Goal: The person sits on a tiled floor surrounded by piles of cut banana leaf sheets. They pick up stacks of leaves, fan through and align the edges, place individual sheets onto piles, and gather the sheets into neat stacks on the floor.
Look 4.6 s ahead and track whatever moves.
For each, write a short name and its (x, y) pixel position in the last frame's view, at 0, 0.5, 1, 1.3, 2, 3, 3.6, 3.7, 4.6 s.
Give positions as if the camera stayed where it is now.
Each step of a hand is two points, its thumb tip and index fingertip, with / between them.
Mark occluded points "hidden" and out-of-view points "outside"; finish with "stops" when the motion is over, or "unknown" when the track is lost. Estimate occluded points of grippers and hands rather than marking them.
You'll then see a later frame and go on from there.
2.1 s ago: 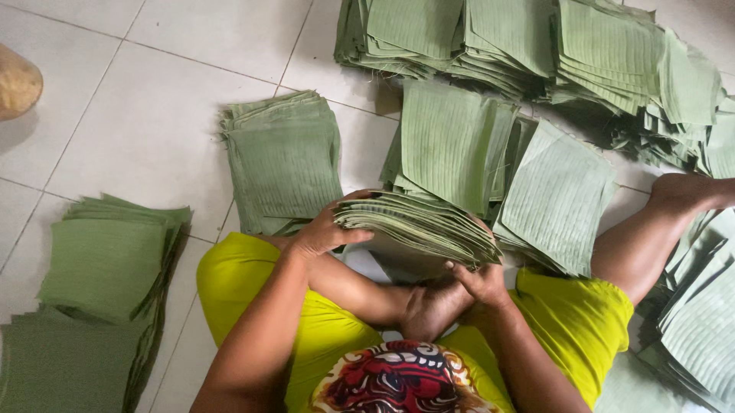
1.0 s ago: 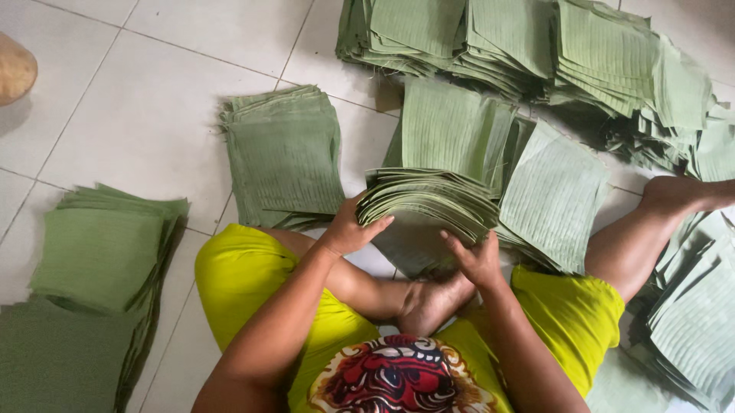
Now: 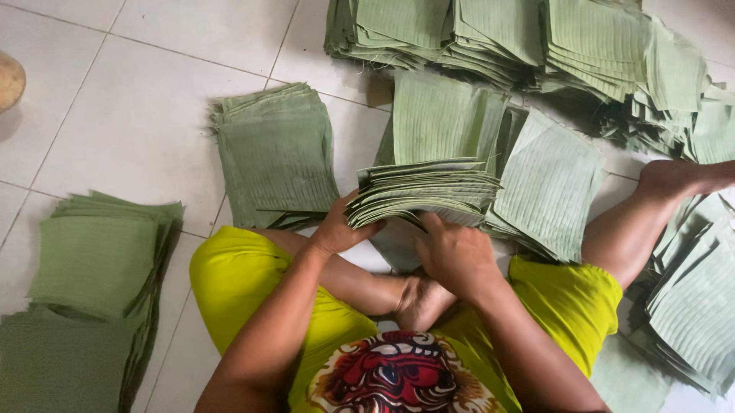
stack of banana leaf sheets: (423, 197) (437, 202) (374, 184) (339, 166) (432, 199) (430, 215) (420, 212) (414, 212) (406, 206)
green banana leaf sheet: hidden (553, 247) (518, 135) (461, 147) (457, 125) stops
left hand: (383, 224)/(383, 198) (394, 230)/(397, 209) (319, 201)/(312, 193) (285, 193)/(276, 178) (385, 201)/(387, 185) (395, 225)/(390, 196) (392, 224)/(394, 203) (387, 222)/(388, 204) (367, 214)/(367, 201)
right hand: (421, 240)/(427, 222) (613, 212)/(617, 197) (519, 193)/(521, 197) (456, 192)/(465, 187) (474, 243)/(477, 215) (452, 255)/(457, 226) (448, 235)/(451, 220) (444, 233)/(451, 215) (462, 240)/(491, 230)

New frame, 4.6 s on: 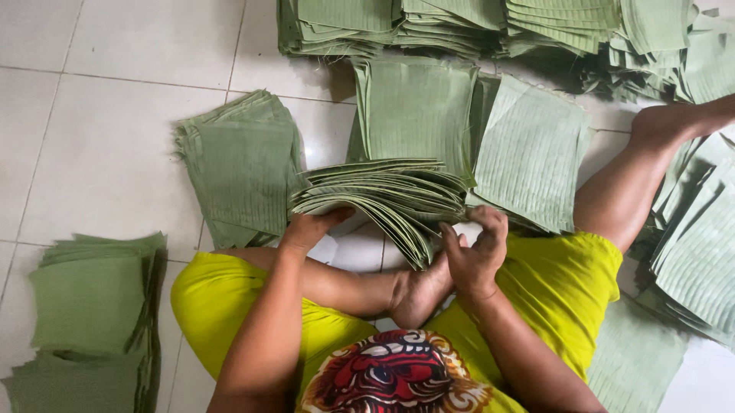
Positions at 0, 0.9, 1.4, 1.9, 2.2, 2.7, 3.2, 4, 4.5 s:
right hand: (446, 227)/(472, 214) (447, 248)/(452, 230) (424, 240)/(439, 226) (417, 239)/(429, 224) (421, 239)/(436, 225) (414, 244)/(426, 225) (415, 243)/(426, 224) (416, 246)/(418, 222) (478, 256)/(475, 230)

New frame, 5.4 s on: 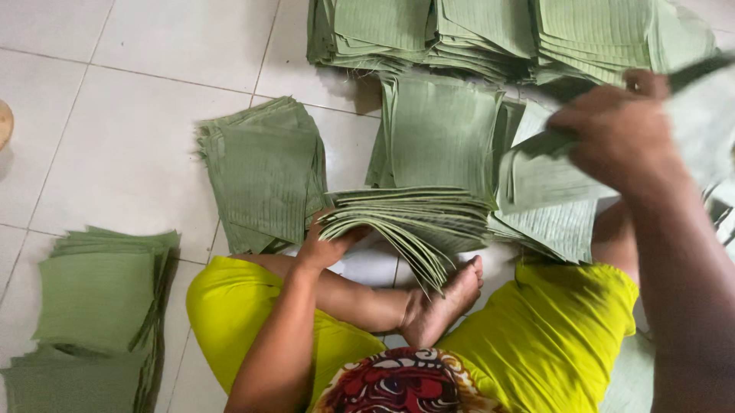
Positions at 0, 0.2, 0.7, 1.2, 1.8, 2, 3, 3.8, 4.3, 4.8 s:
stack of banana leaf sheets: (408, 224) (406, 230) (406, 210) (394, 215) (404, 215) (406, 214) (314, 212) (88, 145) (85, 122) (71, 116)
pale rounded banana leaf sheet: (563, 166) (496, 97) (435, 126) stops
left hand: (367, 230)/(368, 220) (367, 235)/(369, 220) (372, 223)/(370, 209) (372, 227)/(357, 191) (374, 232)/(373, 212) (377, 226)/(375, 205) (328, 245)/(330, 233) (104, 157)/(92, 161) (109, 145)/(88, 159) (165, 165)/(121, 172)
right hand: (558, 135)/(553, 134) (449, 164)/(451, 165) (476, 167)/(440, 175) (427, 251)/(443, 215) (442, 228)/(448, 213) (440, 227)/(440, 214) (390, 184)/(383, 166) (242, 146)/(230, 135) (355, 209)/(349, 199) (423, 245)/(415, 229)

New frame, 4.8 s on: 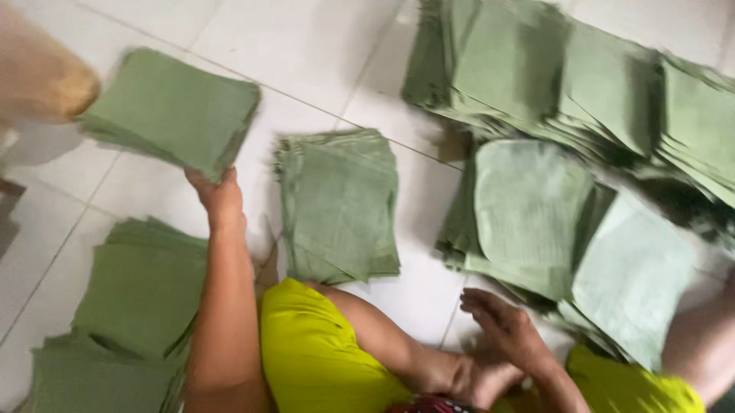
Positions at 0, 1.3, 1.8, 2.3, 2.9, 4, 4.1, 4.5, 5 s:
stack of banana leaf sheets: (172, 112) (188, 128) stops
pale stack of banana leaf sheets: (632, 279) (622, 266) (681, 363) outside (498, 286) (501, 266) (493, 266) (497, 247) (496, 298)
left hand: (235, 168)/(190, 165) (457, 329)/(451, 292) (592, 404)/(614, 312) (558, 382)/(579, 360) (463, 295)/(463, 261) (457, 260)/(457, 251) (449, 257)/(449, 248) (443, 258)/(438, 227) (460, 308)/(467, 266)
right hand: (480, 313)/(472, 292) (623, 294)/(621, 287) outside outside (501, 313)/(524, 277) (534, 293)/(526, 278) (536, 293)/(528, 278) (506, 272)/(502, 266) (521, 303)/(535, 274)

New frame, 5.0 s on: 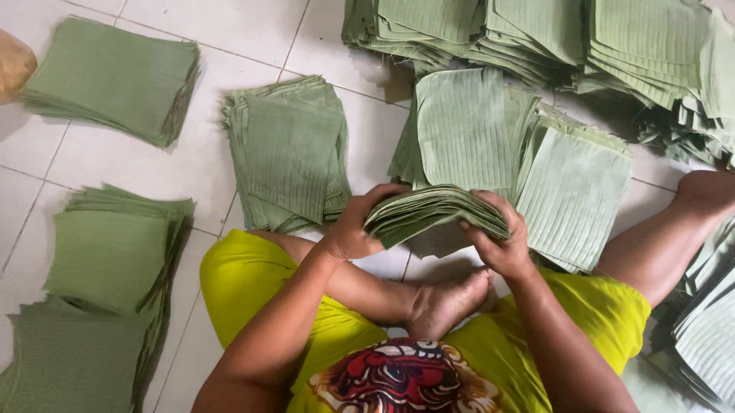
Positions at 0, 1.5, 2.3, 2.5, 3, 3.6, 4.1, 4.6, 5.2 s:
pale stack of banana leaf sheets: (436, 218) (108, 74) (121, 84) stops
stack of ribbed banana leaf sheets: (574, 195) (574, 195) (574, 195) (574, 195) (564, 197) (565, 197) (563, 212) (583, 329) (453, 211)
left hand: (404, 232)/(407, 191) (108, 95)/(87, 100) (185, 101)/(129, 86) (316, 150)/(298, 110) (426, 198)/(432, 195) (431, 203)/(449, 181) (604, 270)/(684, 222) (474, 253)/(478, 226) (408, 227)/(403, 178)
right hand: (467, 224)/(477, 194) (310, 103)/(300, 89) (507, 198)/(500, 192) (602, 223)/(595, 220) (580, 209)/(606, 216) (564, 220)/(569, 212) (641, 281)/(647, 272) (670, 238)/(603, 215) (464, 248)/(486, 197)

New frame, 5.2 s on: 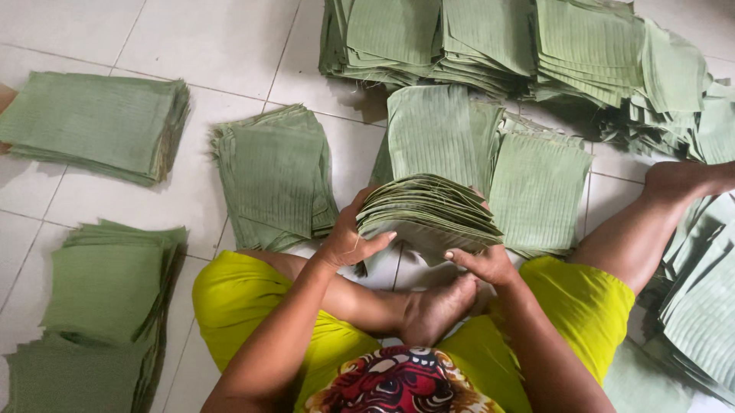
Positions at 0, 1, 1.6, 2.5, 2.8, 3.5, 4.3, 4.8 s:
stack of ribbed banana leaf sheets: (428, 215) (361, 153) (119, 101) (113, 132) (98, 127) (147, 124) stops
left hand: (391, 235)/(382, 189) (326, 185)/(325, 172) (114, 133)/(95, 128) (103, 150)/(80, 172) (107, 154)/(57, 167) (375, 228)/(361, 188) (388, 249)/(377, 217) (387, 249)/(376, 219)
right hand: (448, 253)/(464, 203) (419, 186)/(415, 173) (211, 100)/(204, 81) (359, 200)/(356, 194) (452, 226)/(448, 217) (556, 197)/(589, 193) (547, 213)/(543, 225) (537, 227)/(538, 234)

